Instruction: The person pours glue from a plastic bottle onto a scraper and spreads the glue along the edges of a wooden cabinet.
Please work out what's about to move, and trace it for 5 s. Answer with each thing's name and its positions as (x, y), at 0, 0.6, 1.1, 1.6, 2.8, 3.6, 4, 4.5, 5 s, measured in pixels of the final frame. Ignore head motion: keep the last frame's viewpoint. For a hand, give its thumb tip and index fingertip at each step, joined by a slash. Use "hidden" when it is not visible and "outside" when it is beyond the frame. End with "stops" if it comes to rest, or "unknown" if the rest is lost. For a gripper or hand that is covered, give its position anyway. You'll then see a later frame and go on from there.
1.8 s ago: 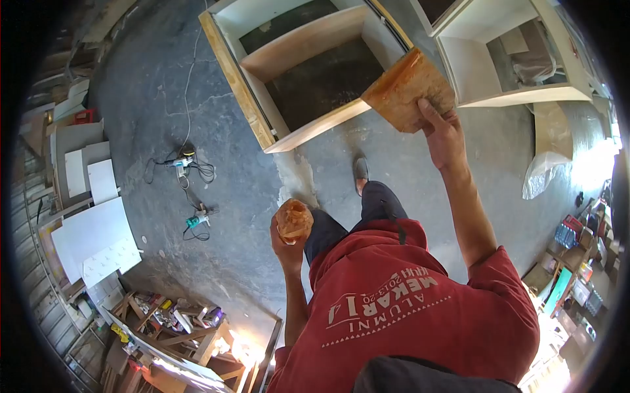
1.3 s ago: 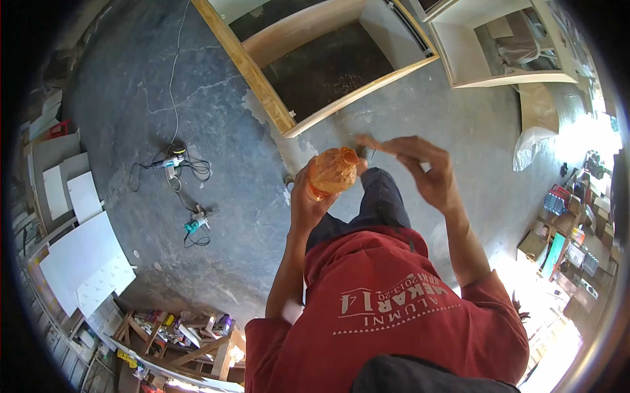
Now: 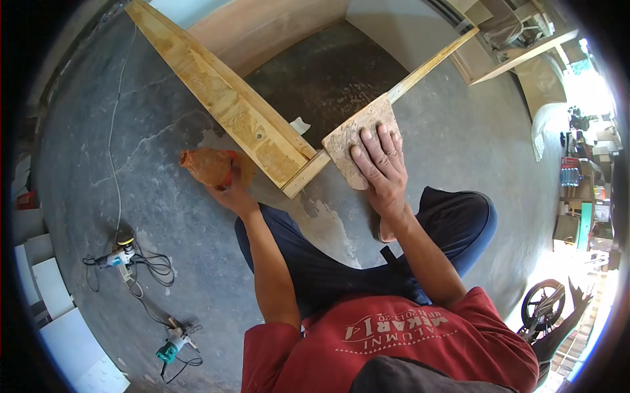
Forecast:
plastic bottle of orange glue: (217, 168) (227, 153) (229, 157) (224, 166) (227, 165) (226, 166) stops
flat brown glue scraper: (361, 140) (386, 150) (399, 163) (404, 117) (406, 113) (341, 188) (330, 187) (312, 217) (359, 188)
left hand: (236, 163)/(209, 164) (249, 152)/(224, 151) (248, 157)/(225, 157) (241, 164)/(221, 163) (244, 163)/(225, 162) (241, 164)/(220, 166) stops
right hand: (359, 166)/(350, 150) (402, 178)/(382, 153) (421, 176)/(392, 159) (427, 137)/(397, 118) (430, 136)/(402, 117) (353, 232)/(333, 196) (340, 236)/(321, 196) (335, 245)/(304, 222) (379, 224)/(349, 191)

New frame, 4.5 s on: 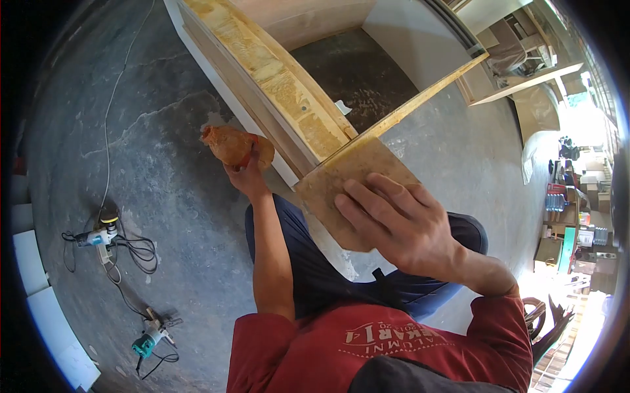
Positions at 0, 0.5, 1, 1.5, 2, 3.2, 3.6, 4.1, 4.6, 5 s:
plastic bottle of orange glue: (236, 146) (233, 149) (235, 148) (234, 150) (230, 150) (422, 190) (415, 179) (213, 225) (259, 208) (258, 204)
flat brown glue scraper: (356, 193) (401, 170) (409, 143) (437, 109) (457, 110) (508, 181) (510, 213) (450, 112) (445, 72) (434, 70)
left hand: (254, 147)/(230, 147) (253, 147)/(229, 145) (255, 146)/(232, 143) (253, 148)/(231, 143) (248, 149)/(227, 146) (412, 235)/(405, 150) (411, 224)/(398, 146) (244, 233)/(200, 223) (280, 216)/(243, 209) (282, 211)/(244, 203)
right hand: (374, 224)/(351, 196) (414, 207)/(395, 171) (431, 174)/(408, 148) (454, 131)/(435, 110) (476, 130)/(457, 109) (509, 199)/(515, 173) (499, 254)/(513, 223) (462, 138)/(450, 116) (470, 66)/(453, 58) (448, 57)/(433, 54)

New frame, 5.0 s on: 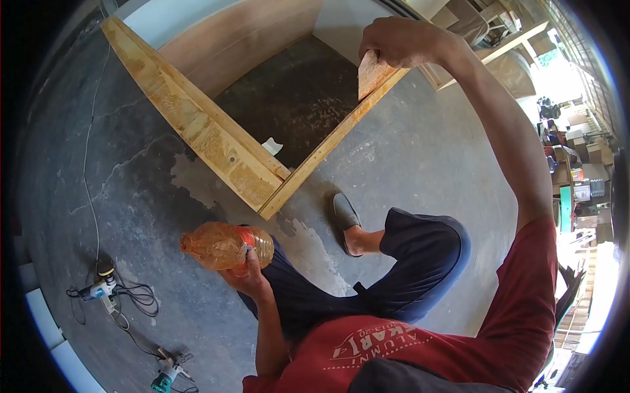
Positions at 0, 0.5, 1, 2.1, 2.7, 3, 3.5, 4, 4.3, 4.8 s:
plastic bottle of orange glue: (226, 246) (225, 244) (228, 241) (228, 242) (230, 241) (227, 243) (301, 246) (370, 236) (370, 235) (352, 214)
flat brown glue scraper: (374, 73) (399, 112) (391, 114) (400, 109) (392, 109) (399, 106) (483, 159) (478, 221) (465, 205) (456, 279)
left hand: (249, 249)/(214, 246) (243, 248)/(217, 245) (248, 243)/(217, 239) (249, 245)/(221, 239) (250, 244)/(222, 238) (248, 248)/(215, 243) (322, 284)/(260, 220) (371, 278)/(337, 198) (371, 277)/(337, 201) (365, 260)/(317, 188)
right hand: (386, 54)/(370, 54) (426, 123)/(401, 112) (417, 132)/(391, 114) (428, 128)/(400, 113) (421, 121)/(390, 110) (428, 118)/(399, 107) (497, 175)/(490, 150) (482, 232)/(485, 218) (479, 222)/(475, 205) (467, 301)/(463, 295)

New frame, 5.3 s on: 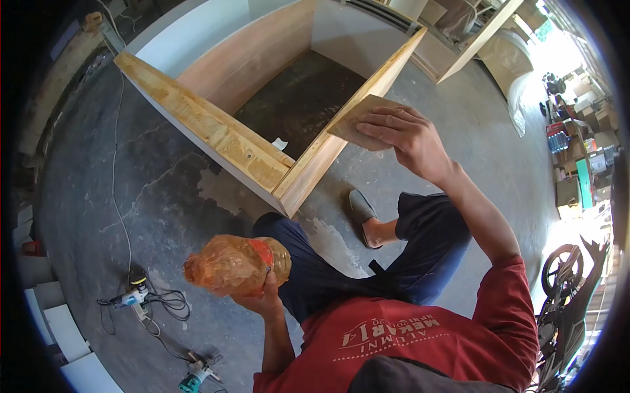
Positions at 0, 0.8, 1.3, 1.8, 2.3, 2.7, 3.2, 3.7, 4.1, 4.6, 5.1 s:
plastic bottle of orange glue: (237, 265) (266, 244) (266, 243) (263, 248) stops
flat brown glue scraper: (370, 123) (352, 154) (343, 96) (343, 92) (371, 107) (373, 97) (353, 146) (319, 178) (310, 195) (324, 179) (327, 170)
left hand: (264, 270)/(222, 265) (286, 249)/(251, 244) (286, 249)/(252, 244) (282, 253)/(251, 251) stops
right hand: (391, 141)/(363, 126) (377, 173)/(342, 159) (379, 84)/(349, 83) (349, 73)/(340, 77) (402, 117)/(371, 108) (401, 108)/(374, 101) (380, 154)/(349, 145) (349, 207)/(315, 189) (338, 230)/(300, 210) (357, 191)/(319, 181) (357, 184)/(324, 176)

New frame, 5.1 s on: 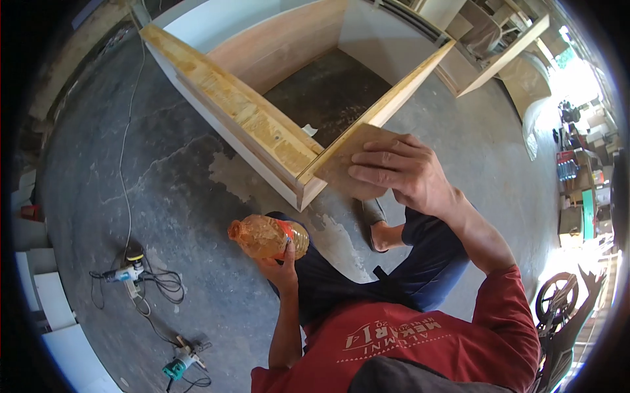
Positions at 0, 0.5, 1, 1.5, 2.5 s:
flat brown glue scraper: (358, 161) (399, 117) (418, 118) (459, 106) (319, 246)
left hand: (290, 244)/(257, 236) (283, 244)/(254, 238) (286, 236)/(256, 229) (289, 239)/(261, 228) (344, 263)/(319, 232)
right hand: (385, 179)/(356, 166) (422, 133)/(400, 119) (432, 132)/(419, 115) (478, 115)/(466, 103) (422, 277)/(394, 212)

